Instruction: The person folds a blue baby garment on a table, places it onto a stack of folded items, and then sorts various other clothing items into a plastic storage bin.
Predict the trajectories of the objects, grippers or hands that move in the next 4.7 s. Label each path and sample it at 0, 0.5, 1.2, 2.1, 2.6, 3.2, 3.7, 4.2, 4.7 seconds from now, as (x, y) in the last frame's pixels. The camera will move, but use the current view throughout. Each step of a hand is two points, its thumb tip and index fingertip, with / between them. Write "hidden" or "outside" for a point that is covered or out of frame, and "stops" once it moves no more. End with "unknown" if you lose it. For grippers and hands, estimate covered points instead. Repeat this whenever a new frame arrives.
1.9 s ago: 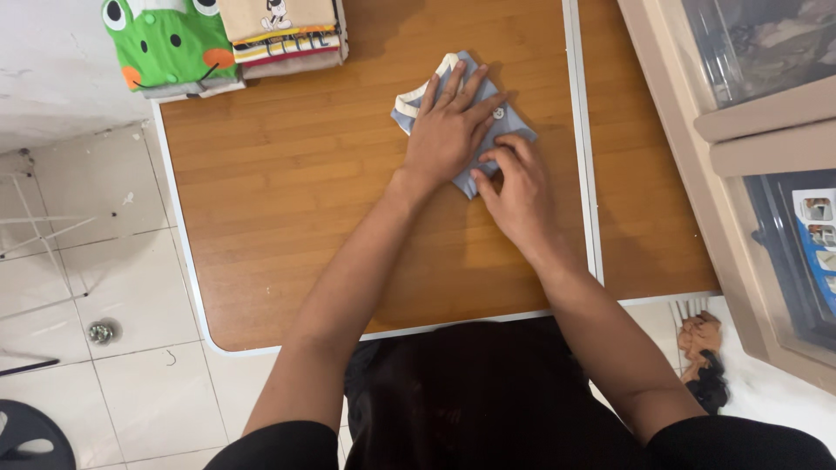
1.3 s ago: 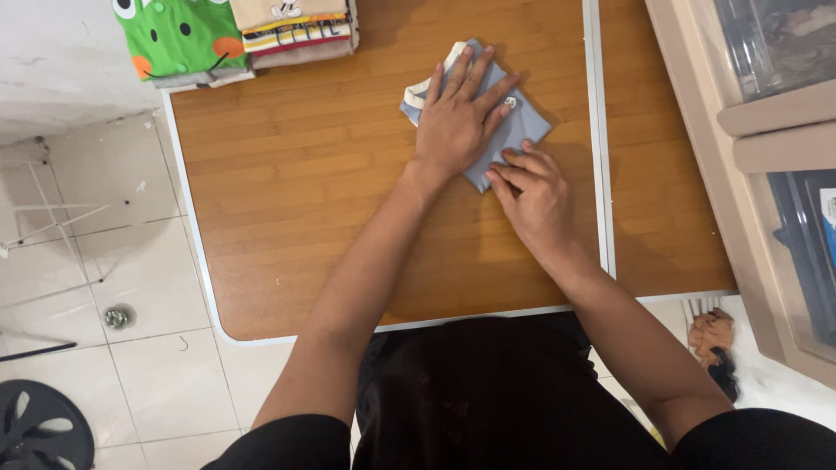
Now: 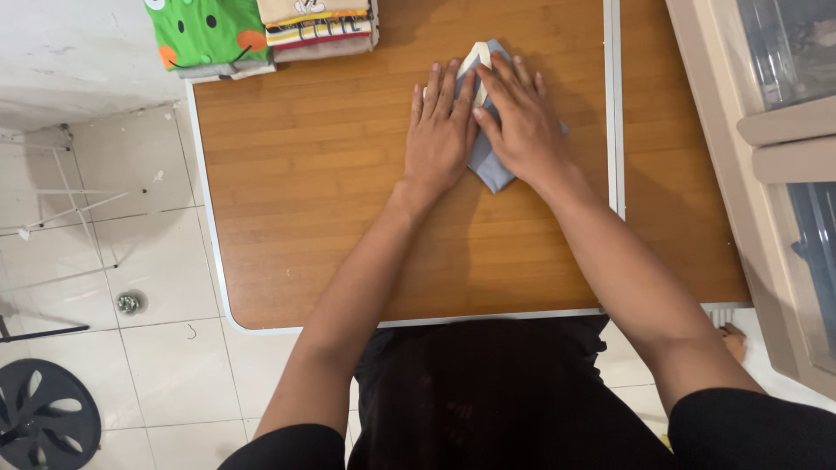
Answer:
blue baby garment with cream trim: (489, 115) (484, 114) (485, 121) (435, 98) outside outside outside outside outside
left hand: (476, 114)/(470, 72) (440, 113)/(435, 77) (456, 114)/(432, 101) (422, 96)/(408, 72) outside outside unknown
right hand: (479, 112)/(483, 70) (492, 102)/(496, 60) (498, 112)/(516, 83) (476, 89)/(470, 62) outside outside outside outside outside

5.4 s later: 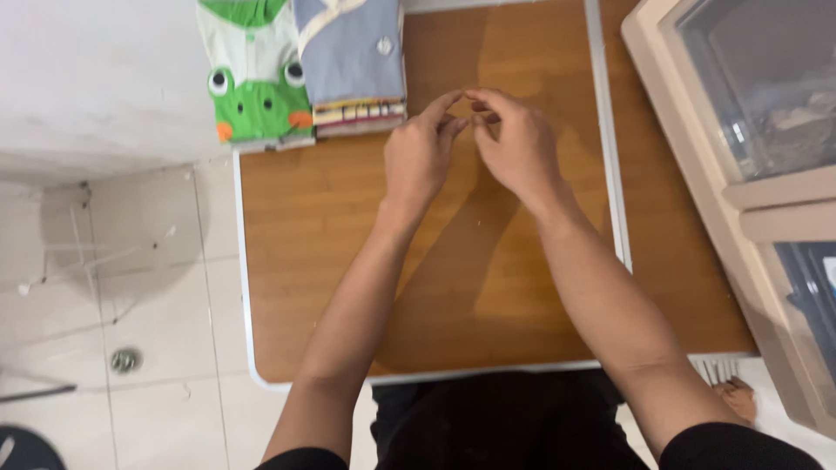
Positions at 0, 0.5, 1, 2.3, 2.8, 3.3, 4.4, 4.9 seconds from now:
clear bin door with beige handle: (771, 91) (771, 91) (771, 91) (771, 91) (771, 91) (771, 91) (758, 100) (705, 79)
left hand: (463, 123)/(455, 96) (485, 205)/(479, 179) (481, 207)/(479, 188) (478, 205)/(477, 187) (509, 197)/(514, 185) (727, 196)/(753, 164) (775, 196)/(779, 179) (660, 192)/(686, 150)
right hand: (479, 122)/(473, 94) (495, 202)/(492, 177) (496, 200)/(490, 181) (495, 199)/(492, 179) (542, 187)/(540, 174) (753, 189)/(761, 173) (799, 210)/outside (694, 175)/(703, 183)

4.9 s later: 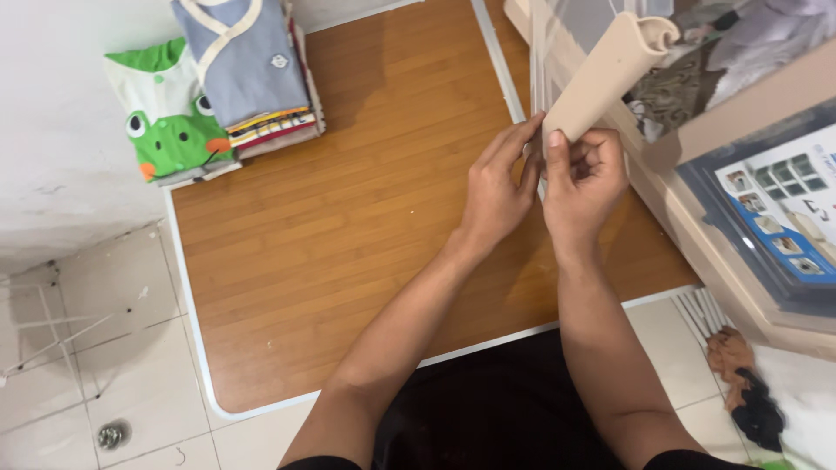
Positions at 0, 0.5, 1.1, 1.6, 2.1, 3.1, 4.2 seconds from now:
clear bin door with beige handle: (581, 59) (496, 25) outside outside outside outside outside
clear bin door with blue label: (777, 209) (777, 209) (777, 209) (777, 209) (777, 209) (777, 209) (809, 219)
left hand: (537, 154)/(539, 112) (452, 138)/(447, 110) (369, 56)/(362, 43) (347, 26)/outside (374, 51)/(368, 53) (648, 146)/(664, 96) (660, 176)/(704, 106)
right hand: (556, 132)/(569, 138) (430, 109)/(449, 108) (349, 52)/(357, 36) (348, 32)/outside (369, 46)/outside (683, 134)/(718, 115) (742, 126)/(763, 131)

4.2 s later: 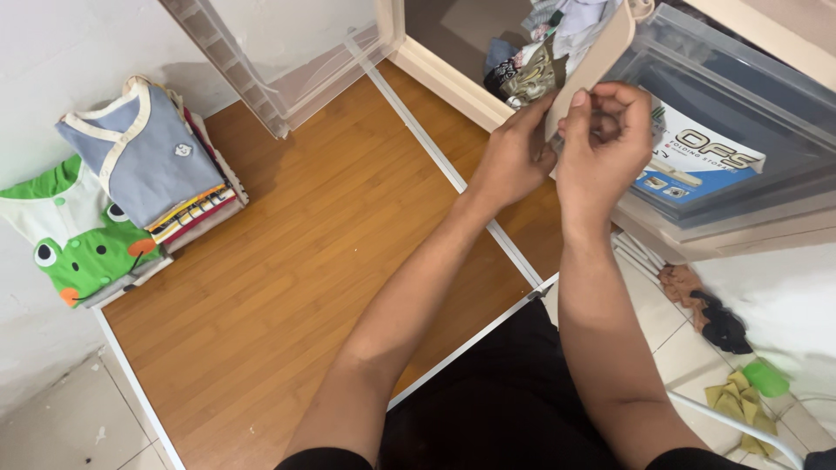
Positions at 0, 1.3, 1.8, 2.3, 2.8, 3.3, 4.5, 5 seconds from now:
clear bin door with blue label: (692, 144) (724, 317) (746, 348) (746, 348) (703, 323) stops
bunch of white garments: (581, 23) (581, 23) (581, 23) (581, 23) (581, 23) (581, 23) (462, 89) (444, 143)
left hand: (548, 153)/(553, 89) (568, 367)/(591, 347) (640, 373)/(686, 355) (627, 354)/(659, 349) (618, 348)/(640, 335) (525, 220)/(544, 204) (464, 108)/(447, 96) (404, 145)/(410, 151)
right hand: (580, 95)/(596, 93) (494, 329)/(542, 285) (485, 264)/(513, 222) (512, 181)/(515, 161) (472, 155)/(474, 142) (535, 109)/(535, 90) (464, 135)/(468, 109) (458, 132)/(467, 131)

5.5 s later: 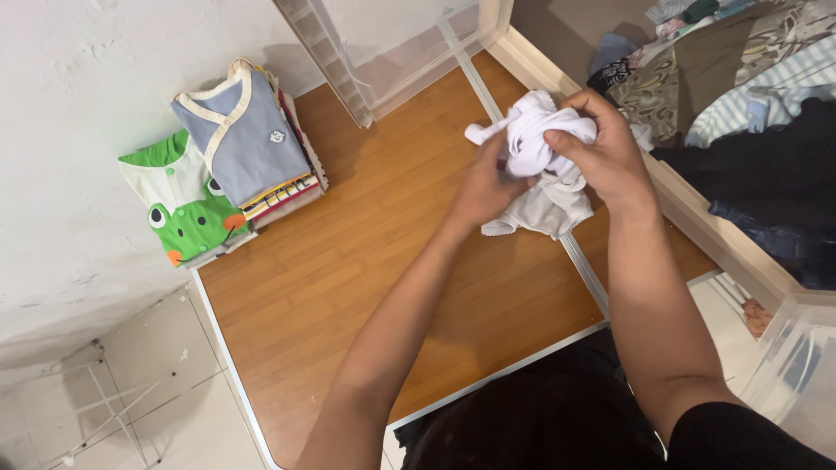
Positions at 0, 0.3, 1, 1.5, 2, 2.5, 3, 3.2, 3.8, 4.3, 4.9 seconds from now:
bunch of white garments: (538, 159) (537, 168) (520, 150) (488, 133) (485, 115) (477, 112) stops
bunch of olive patterned and striped clothes: (718, 76) (718, 76) (718, 76) (718, 76) (718, 76) (718, 76) (722, 70) (722, 70) (714, 81) (670, 113) (677, 105)
left hand: (526, 176)/(515, 133) (492, 155)/(491, 141) (489, 165)/(473, 132) (500, 190)/(487, 138) (483, 161)/(476, 122) (593, 137)/(616, 100) (625, 126)/(643, 87) (633, 131)/(640, 60) (599, 126)/(604, 82) (557, 159)/(569, 143) (548, 161)/(560, 142)
right hand: (545, 133)/(557, 113) (553, 123)/(563, 106) (542, 149)/(546, 108) (496, 174)/(497, 140) (502, 163)/(499, 137) (646, 96)/(669, 54) (678, 88)/(686, 76) (681, 78)/(688, 69) (589, 110)/(594, 96) (685, 70)/(721, 37) (685, 99)/(674, 81)

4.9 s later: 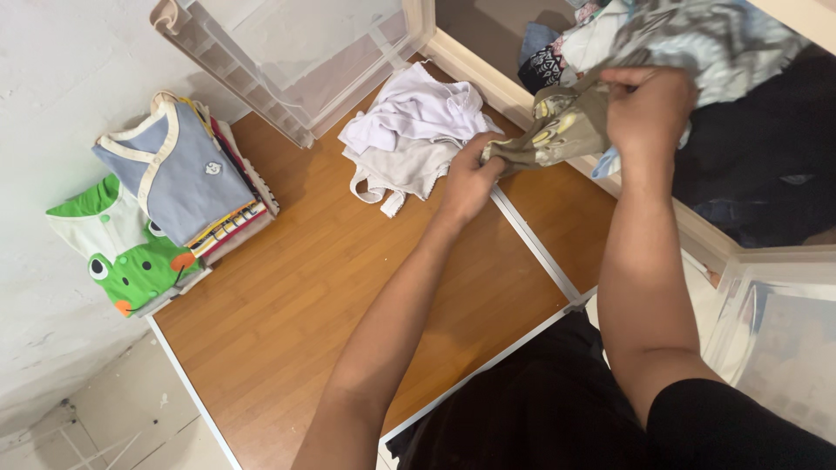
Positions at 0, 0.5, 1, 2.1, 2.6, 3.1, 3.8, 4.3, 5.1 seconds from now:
bunch of olive patterned and striped clothes: (614, 89) (569, 80) (537, 114) (478, 173) (442, 192) (462, 230) (451, 222) (434, 226) (434, 226)
turquoise and white printed clothes: (598, 34) (598, 34) (598, 34) (598, 34) (598, 34) (598, 34) (598, 34) (598, 34) (682, 46)
left hand: (500, 161)/(509, 140) (510, 110)/(504, 96) (485, 134)/(487, 121) (453, 193)/(444, 161) (384, 180)/(386, 157) (471, 270)/(441, 197) (460, 265)/(441, 196) (538, 163)/(531, 109) (611, 120)/(618, 63)
right hand: (618, 83)/(605, 68) (522, 150)/(510, 138) (573, 89)/(591, 48) (513, 144)/(506, 116) (495, 152)/(505, 135) (481, 221)/(448, 179) (483, 229)/(448, 180) (529, 146)/(522, 100) (671, 67)/(682, 47)

